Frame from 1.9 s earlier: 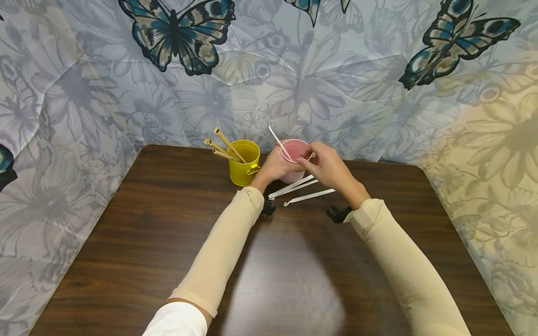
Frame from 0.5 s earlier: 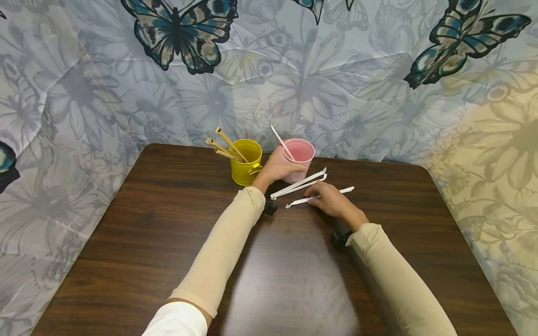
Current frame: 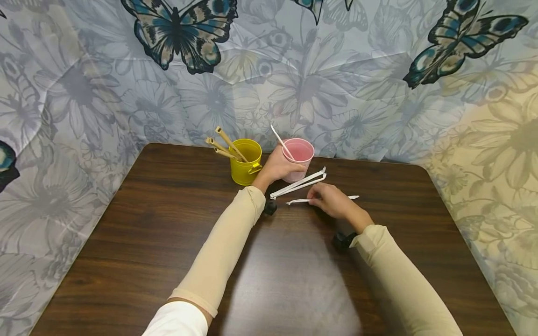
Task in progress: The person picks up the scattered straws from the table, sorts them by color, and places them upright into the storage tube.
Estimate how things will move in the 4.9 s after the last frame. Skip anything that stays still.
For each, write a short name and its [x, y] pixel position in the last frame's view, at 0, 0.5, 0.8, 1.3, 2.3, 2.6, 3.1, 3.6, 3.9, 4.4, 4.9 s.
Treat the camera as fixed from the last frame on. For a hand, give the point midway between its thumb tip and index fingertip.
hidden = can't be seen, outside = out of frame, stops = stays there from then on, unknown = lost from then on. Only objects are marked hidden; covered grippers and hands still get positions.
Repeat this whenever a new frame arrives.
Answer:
white paper-wrapped straw: [324, 200] [316, 185] [318, 171] [319, 142] [292, 145] [289, 149] [284, 146] stops
right hand: [317, 201] [317, 184] [320, 170] [324, 135] [296, 141] [295, 144] [307, 155] [313, 185] [310, 190] [308, 194] [309, 198]

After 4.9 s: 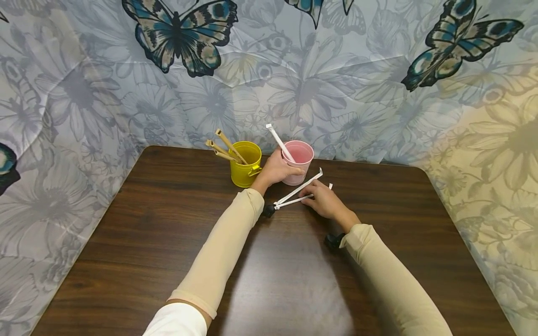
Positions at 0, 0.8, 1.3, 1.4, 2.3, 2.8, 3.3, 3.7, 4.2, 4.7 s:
white paper-wrapped straw: [304, 198] [320, 198] [321, 172] [321, 167] [296, 145] [294, 151] [285, 154] stops
right hand: [309, 200] [322, 198] [329, 174] [328, 169] [305, 142] [301, 149] [304, 155] [309, 170] [305, 192] [304, 195]

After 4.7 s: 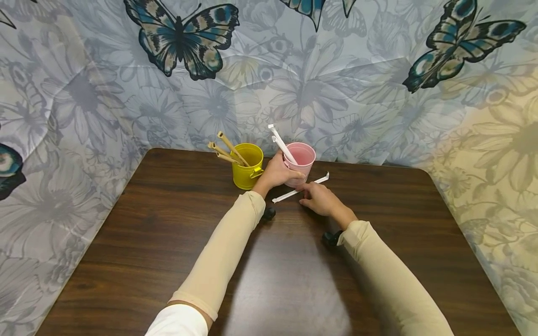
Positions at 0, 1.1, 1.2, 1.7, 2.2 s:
white paper-wrapped straw: [301, 189] [319, 196] [319, 191] [320, 161] [304, 134]
right hand: [306, 197] [321, 197] [323, 193] [325, 163] [312, 137]

